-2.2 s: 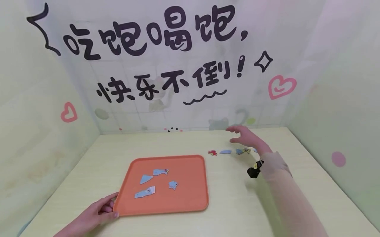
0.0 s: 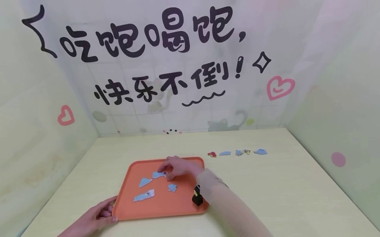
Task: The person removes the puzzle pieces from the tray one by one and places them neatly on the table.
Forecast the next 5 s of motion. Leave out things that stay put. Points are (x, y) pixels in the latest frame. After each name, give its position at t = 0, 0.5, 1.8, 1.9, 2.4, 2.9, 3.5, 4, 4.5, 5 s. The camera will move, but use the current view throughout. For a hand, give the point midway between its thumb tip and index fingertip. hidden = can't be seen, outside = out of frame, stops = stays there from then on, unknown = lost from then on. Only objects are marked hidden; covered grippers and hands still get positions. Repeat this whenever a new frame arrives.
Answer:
blue puzzle piece with red mark: (160, 174) (160, 177) (170, 167) (173, 165) (191, 160) (205, 158) (212, 164) (214, 170) stops
right hand: (157, 175) (157, 176) (169, 167) (172, 165) (189, 160) (203, 159) (211, 165) (212, 171) stops

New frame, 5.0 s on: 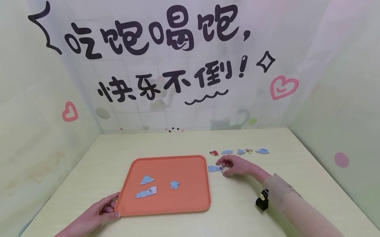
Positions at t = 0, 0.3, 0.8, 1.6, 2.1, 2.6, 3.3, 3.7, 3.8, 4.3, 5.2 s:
small star-like blue puzzle piece: (175, 185) (175, 185) (175, 185) (174, 185) (174, 186) (176, 179) (206, 159) (221, 158) (225, 159) (231, 164) (232, 168)
right hand: (214, 169) (211, 167) (185, 167) (167, 184) (168, 185) (169, 178) (199, 159) (213, 157) (216, 158) (224, 164) (225, 167)

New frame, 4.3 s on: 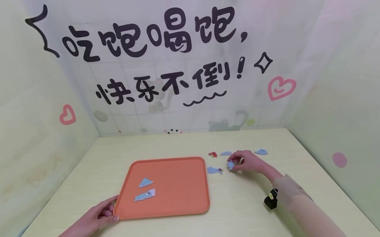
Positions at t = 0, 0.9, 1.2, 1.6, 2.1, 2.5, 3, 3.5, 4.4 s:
right hand: (223, 165) (224, 168) (224, 168) (224, 168) (212, 162) (191, 157) (165, 159) (146, 170) (141, 183)

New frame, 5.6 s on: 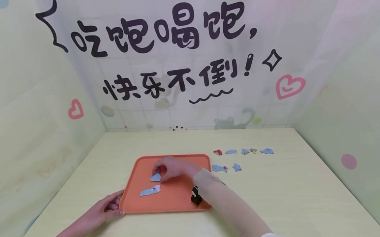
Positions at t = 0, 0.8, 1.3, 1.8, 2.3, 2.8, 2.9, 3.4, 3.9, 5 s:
triangular blue puzzle piece: (156, 178) (181, 160) (207, 155) (234, 154) (245, 155) (249, 156) (250, 157) (252, 162) (253, 165) (253, 166)
right hand: (151, 177) (175, 160) (202, 155) (227, 154) (238, 155) (243, 157) (243, 157) (245, 162) (245, 165) (245, 166)

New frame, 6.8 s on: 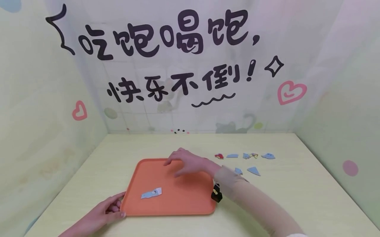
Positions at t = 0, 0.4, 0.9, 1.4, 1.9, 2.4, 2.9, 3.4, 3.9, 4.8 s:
long blue puzzle piece: (151, 194) (151, 194) (152, 194) (154, 194) (176, 175) (210, 163) (236, 153) (255, 151) (270, 153) (270, 168)
right hand: (164, 170) (153, 185) (152, 192) (155, 190) (175, 175) (208, 164) (233, 154) (253, 152) (267, 154) (265, 168)

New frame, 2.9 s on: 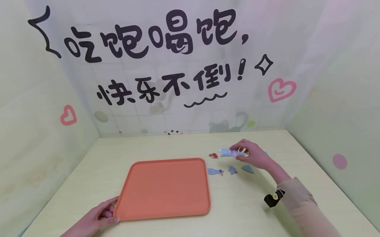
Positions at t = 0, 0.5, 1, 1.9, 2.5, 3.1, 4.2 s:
long blue puzzle piece: (229, 152) (248, 149) (262, 151) (263, 165) (263, 166) (266, 168) (266, 168)
right hand: (226, 153) (246, 150) (259, 151) (258, 166) (260, 167) stops

